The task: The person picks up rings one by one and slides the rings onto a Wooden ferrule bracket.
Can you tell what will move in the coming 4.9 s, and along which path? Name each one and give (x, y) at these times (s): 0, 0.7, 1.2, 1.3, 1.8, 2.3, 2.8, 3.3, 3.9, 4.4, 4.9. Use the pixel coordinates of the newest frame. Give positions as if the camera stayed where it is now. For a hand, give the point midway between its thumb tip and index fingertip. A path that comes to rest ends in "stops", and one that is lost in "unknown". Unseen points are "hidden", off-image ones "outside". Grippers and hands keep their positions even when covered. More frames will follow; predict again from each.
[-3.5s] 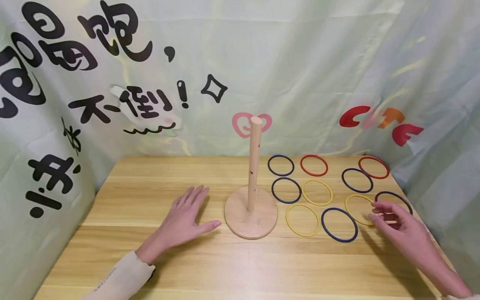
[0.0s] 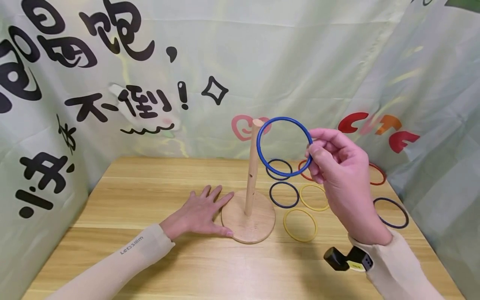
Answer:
blue plastic ring: (285, 147) (259, 156) (252, 183) (252, 189) (247, 211) stops
yellow plastic ring: (300, 225) (300, 225) (300, 225) (300, 225) (300, 225) (300, 225) (300, 225) (300, 225) (300, 225) (303, 231) (295, 236)
right hand: (312, 141) (282, 151) (273, 181) (272, 186) (266, 206) (266, 209) (269, 210) (296, 211) (318, 221) (321, 227) (311, 227)

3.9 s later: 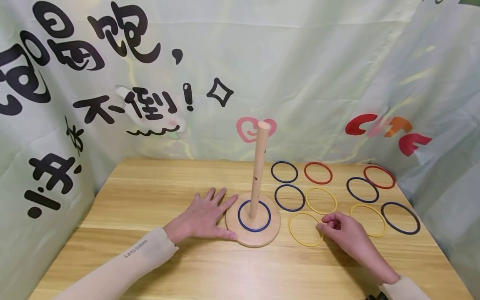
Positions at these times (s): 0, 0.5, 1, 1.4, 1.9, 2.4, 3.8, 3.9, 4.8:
yellow plastic ring: (306, 229) (309, 235) (301, 240) (290, 236) (280, 210) (276, 168) (257, 182) (257, 186) (254, 212)
right hand: (324, 225) (328, 231) (318, 231) (307, 225) (304, 200) (305, 162) (279, 180) (279, 183) (274, 208)

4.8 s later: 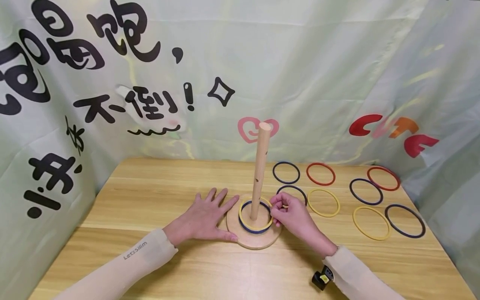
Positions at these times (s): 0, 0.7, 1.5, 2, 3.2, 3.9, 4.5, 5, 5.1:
blue plastic ring: (292, 199) (292, 199) (292, 199) (292, 199) (293, 203) (298, 172) (291, 144) (268, 152) (266, 157)
right hand: (275, 210) (274, 213) (305, 189) (304, 192) (309, 194) (321, 167) (316, 139) (293, 144) (290, 150)

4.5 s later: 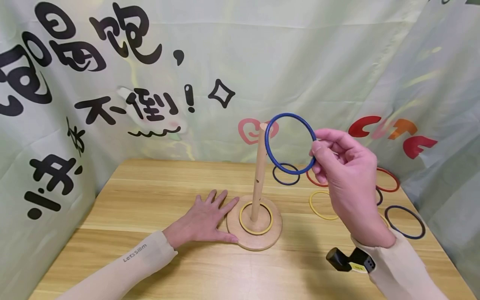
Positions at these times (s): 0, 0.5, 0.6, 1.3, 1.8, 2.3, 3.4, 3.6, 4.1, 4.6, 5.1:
blue plastic ring: (291, 143) (268, 152) (266, 157) (257, 202) (257, 216) stops
yellow plastic ring: (325, 205) (325, 205) (325, 205) (325, 205) (325, 205) (325, 205) (325, 205) (325, 205) (326, 205) (314, 210) (301, 205)
right hand: (316, 139) (293, 145) (290, 151) (277, 197) (276, 211) (275, 212) (333, 196) (340, 197) (341, 204) (331, 208) (319, 201)

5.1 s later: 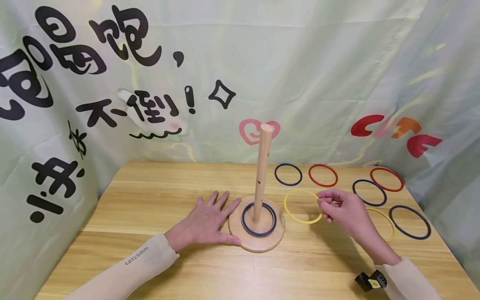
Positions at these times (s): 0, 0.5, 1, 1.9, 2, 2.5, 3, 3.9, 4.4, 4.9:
yellow plastic ring: (304, 206) (297, 191) (293, 153) (262, 174) (260, 180) (260, 202) (260, 215) stops
right hand: (322, 201) (317, 186) (317, 148) (284, 171) (283, 178) (281, 198) (278, 210) (281, 208) (304, 181) (303, 184)

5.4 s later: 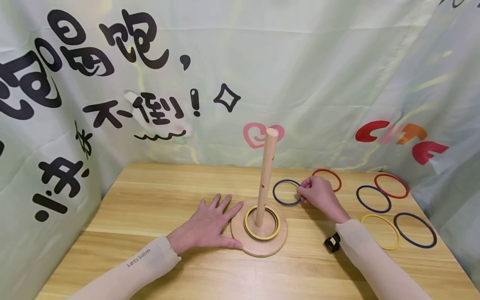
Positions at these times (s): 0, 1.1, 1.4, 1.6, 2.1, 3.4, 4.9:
blue plastic ring: (287, 192) (302, 158) (301, 145) (299, 139) (276, 151) (263, 213) (264, 221)
right hand: (305, 191) (321, 157) (321, 143) (320, 137) (299, 145) (283, 208) (342, 213)

